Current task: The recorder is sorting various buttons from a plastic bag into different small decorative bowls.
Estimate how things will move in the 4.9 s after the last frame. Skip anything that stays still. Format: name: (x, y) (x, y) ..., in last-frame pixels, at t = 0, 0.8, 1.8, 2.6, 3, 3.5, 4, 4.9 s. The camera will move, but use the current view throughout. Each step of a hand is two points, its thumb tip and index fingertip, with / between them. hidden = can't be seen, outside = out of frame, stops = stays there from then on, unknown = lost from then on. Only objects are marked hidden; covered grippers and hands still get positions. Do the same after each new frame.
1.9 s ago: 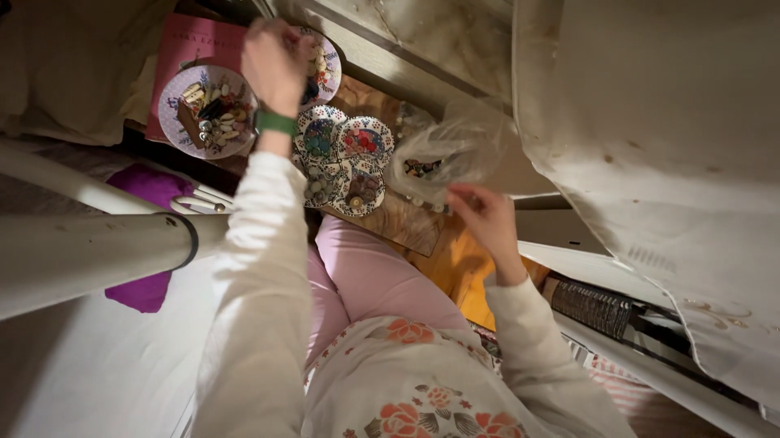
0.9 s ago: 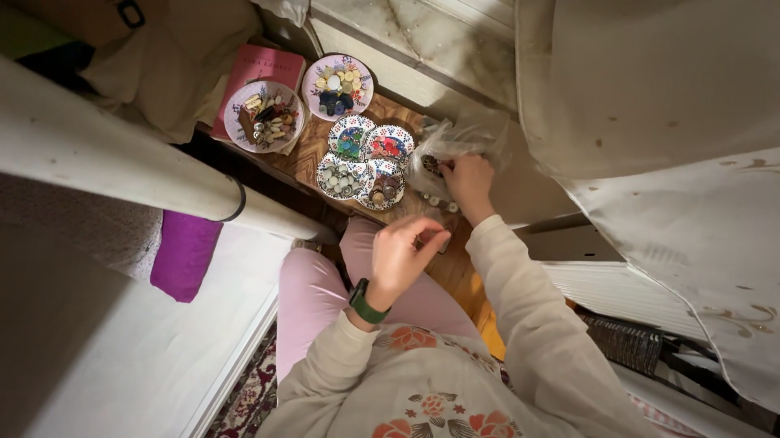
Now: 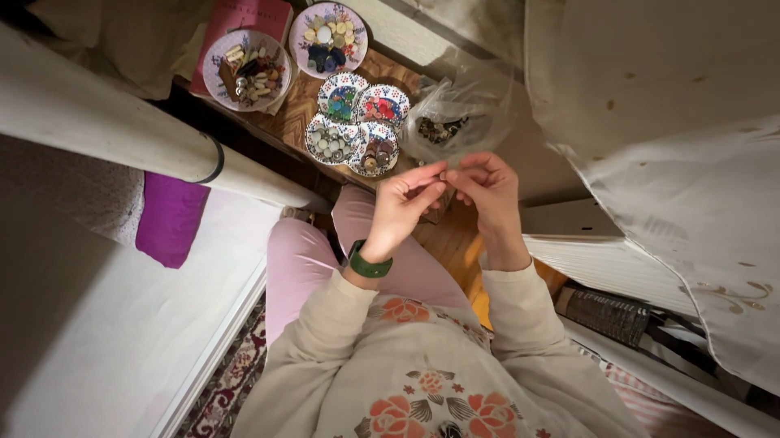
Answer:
clear plastic bag of buttons: (456, 119) (456, 119) (458, 135) (459, 140) (463, 136) (455, 132) stops
round white button: hidden hidden hidden hidden hidden hidden (446, 148) (411, 150)
left hand: (441, 186)/(445, 163) (367, 109)/(369, 105) (414, 172)/(429, 153) (439, 163)/(436, 145) (433, 151)/(437, 143) (432, 176)/(435, 166) (429, 177)/(427, 162) (401, 153)/(411, 151)
right hand: (454, 174)/(465, 164) (452, 188)/(454, 180) (455, 161)/(461, 157) (462, 168)/(466, 169) (460, 148)/(465, 149) (454, 145)/(462, 142) (452, 149)/(454, 139) (446, 166)/(442, 155)

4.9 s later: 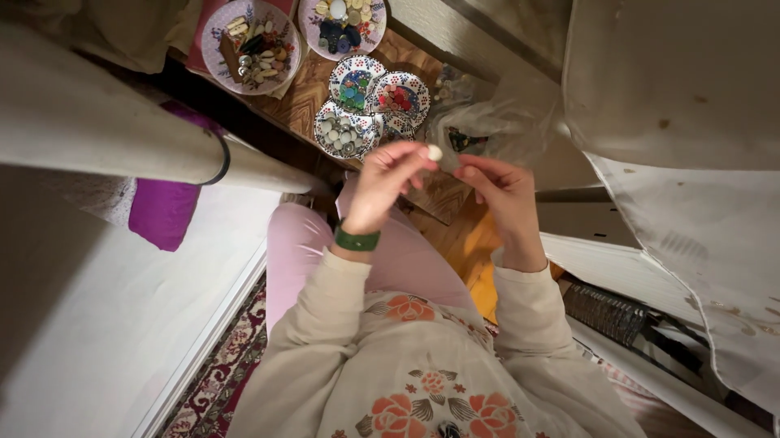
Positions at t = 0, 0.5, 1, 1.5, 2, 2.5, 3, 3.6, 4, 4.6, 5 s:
clear plastic bag of buttons: (481, 131) (481, 131) (481, 131) (490, 97) (483, 95) (486, 106) (481, 112) stops
small dark button: hidden hidden hidden hidden hidden (466, 120) (455, 153) hidden hidden hidden hidden
left hand: (423, 156)/(433, 153) outside outside (454, 100)/(450, 103) (448, 110)/(457, 98) (453, 130)/(457, 117) (452, 168)/(452, 148) (338, 97)/(333, 82) (290, 40)/(275, 27) (342, 49)/(325, 33) (463, 170)/(460, 156)
right hand: (469, 171)/(464, 158) (490, 179)/(489, 167) (493, 143)/(489, 139) (493, 126)/(505, 97) (474, 102)/(486, 106) (476, 124)/(484, 108) (456, 163)/(465, 147) (449, 180)/(462, 160) (459, 186)/(468, 166) (489, 149)/(492, 135) (475, 125)/(480, 119)

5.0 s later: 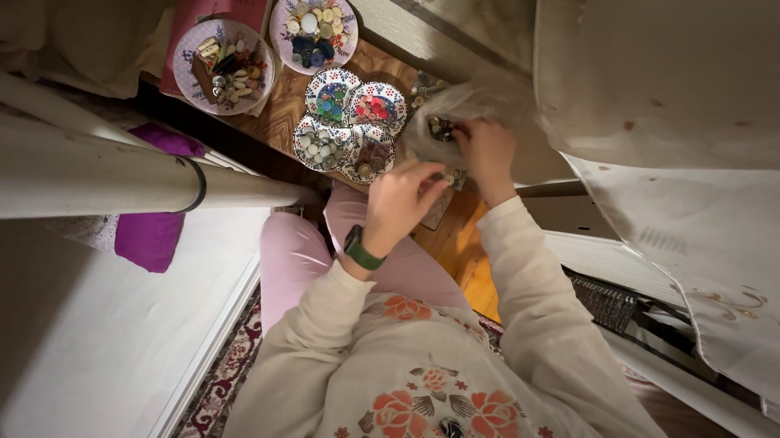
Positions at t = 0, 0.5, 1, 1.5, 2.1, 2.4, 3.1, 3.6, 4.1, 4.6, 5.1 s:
left hand: (445, 182)/(441, 168) (434, 169)/(434, 155) (424, 164)/(426, 153) (429, 168)/(429, 156) (453, 177)/(459, 152) (445, 182)/(450, 160) (405, 198)/(405, 189) (365, 155)/(367, 148) (391, 164)/(394, 154) (412, 175)/(413, 162) (439, 178)/(447, 161)
right hand: (456, 133)/(461, 127) (462, 134)/(466, 131) (453, 128)/(456, 118) (446, 118)/(450, 113) (465, 165)/(461, 161) (461, 173)/(455, 169) (443, 193)/(441, 188) (481, 160)/(478, 155) (449, 130)/(455, 123) (448, 136)/(456, 130) (457, 170)/(462, 155)

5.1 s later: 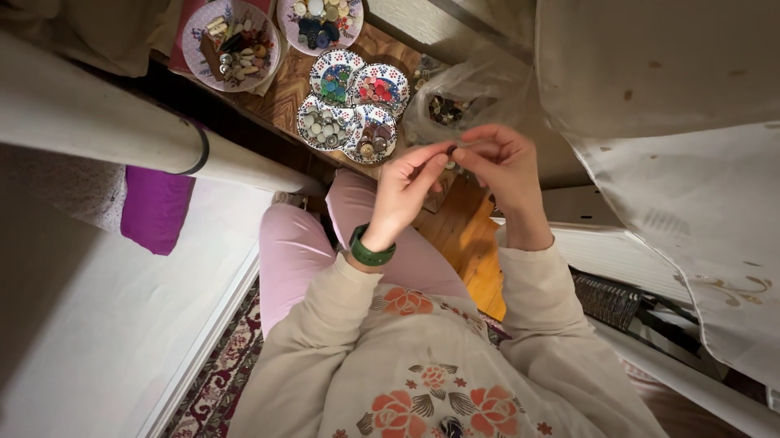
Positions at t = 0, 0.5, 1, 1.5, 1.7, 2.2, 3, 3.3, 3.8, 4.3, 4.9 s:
small dark brown button: (451, 150) (403, 139) hidden hidden hidden hidden hidden hidden hidden hidden hidden
round dark grey button: hidden hidden hidden hidden hidden hidden (453, 157) (437, 173) (405, 161) hidden hidden
left hand: (442, 160)/(450, 143) (397, 145)/(400, 137) (372, 136)/(368, 134) (398, 150)/(397, 139) (402, 155)/(401, 145) (422, 167)/(422, 155) (443, 165)/(452, 151) (430, 173)/(439, 165) (400, 163)/(406, 155) (316, 82)/(320, 74) (334, 28)/(325, 24)
right hand: (460, 153)/(465, 137) (457, 156)/(463, 141) (478, 142)/(479, 132) (454, 117)/(459, 103) (452, 113)/(462, 104) (463, 107)/(466, 101) (465, 159)/(458, 153) (447, 170)/(442, 171) (449, 163)/(447, 160) (462, 157)/(459, 151) (482, 150)/(482, 146)

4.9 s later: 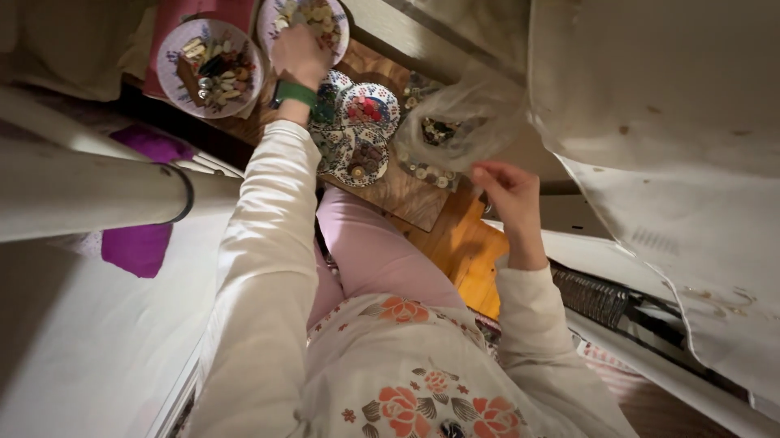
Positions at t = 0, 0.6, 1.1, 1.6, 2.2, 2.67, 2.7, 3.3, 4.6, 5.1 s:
clear plastic bag of buttons: (456, 125) (456, 125) (456, 125) (456, 125) (456, 125) (456, 125) (456, 125) (456, 125) (465, 112) (459, 143)
left hand: (322, 45)/(312, 40) (359, 66)/(356, 69) (402, 151)/(401, 150) (424, 173)/(431, 168) (417, 184)/(432, 180) (336, 120)/(341, 116) (320, 104)/(324, 101) (255, 12)/(255, 15) (423, 121)/(426, 118) (409, 163)/(411, 166)
right hand: (477, 172)/(476, 167) (433, 128)/(442, 119) (444, 128)/(447, 124) (439, 180)/(439, 171) (435, 196)/(445, 181) (429, 197)/(434, 179) (431, 197)/(435, 180) (470, 161)/(476, 152) (479, 141)/(482, 126) (443, 198)/(460, 170)

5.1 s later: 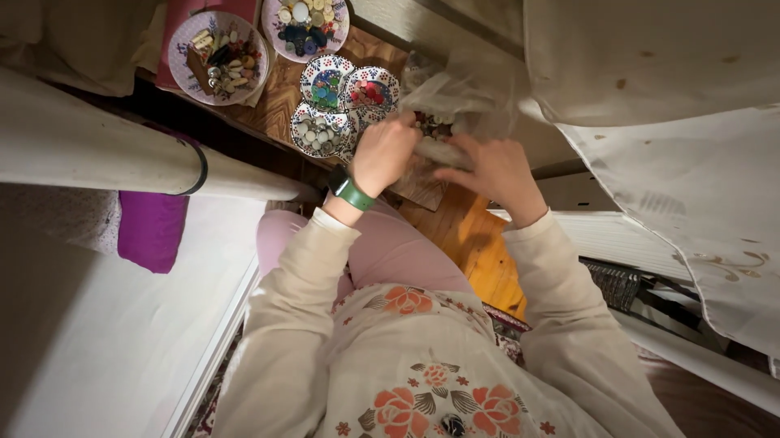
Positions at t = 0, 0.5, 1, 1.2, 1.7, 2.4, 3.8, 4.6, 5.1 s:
clear plastic bag of buttons: (451, 117) (446, 115) (446, 102) stops
left hand: (404, 142)/(406, 144) (414, 114)/(413, 108) (408, 115)/(418, 95) (411, 128)/(421, 106) (431, 145)/(429, 124) (442, 134)/(440, 107) (427, 122)/(434, 119) outside outside
right hand: (438, 172)/(453, 144) (449, 146)/(469, 124) (446, 122)/(452, 111) (448, 123)/(453, 111) (449, 120)/(457, 119) (454, 121)/(453, 112) (462, 128)/(465, 118) (465, 141)/(468, 131) (468, 123)/(475, 106)

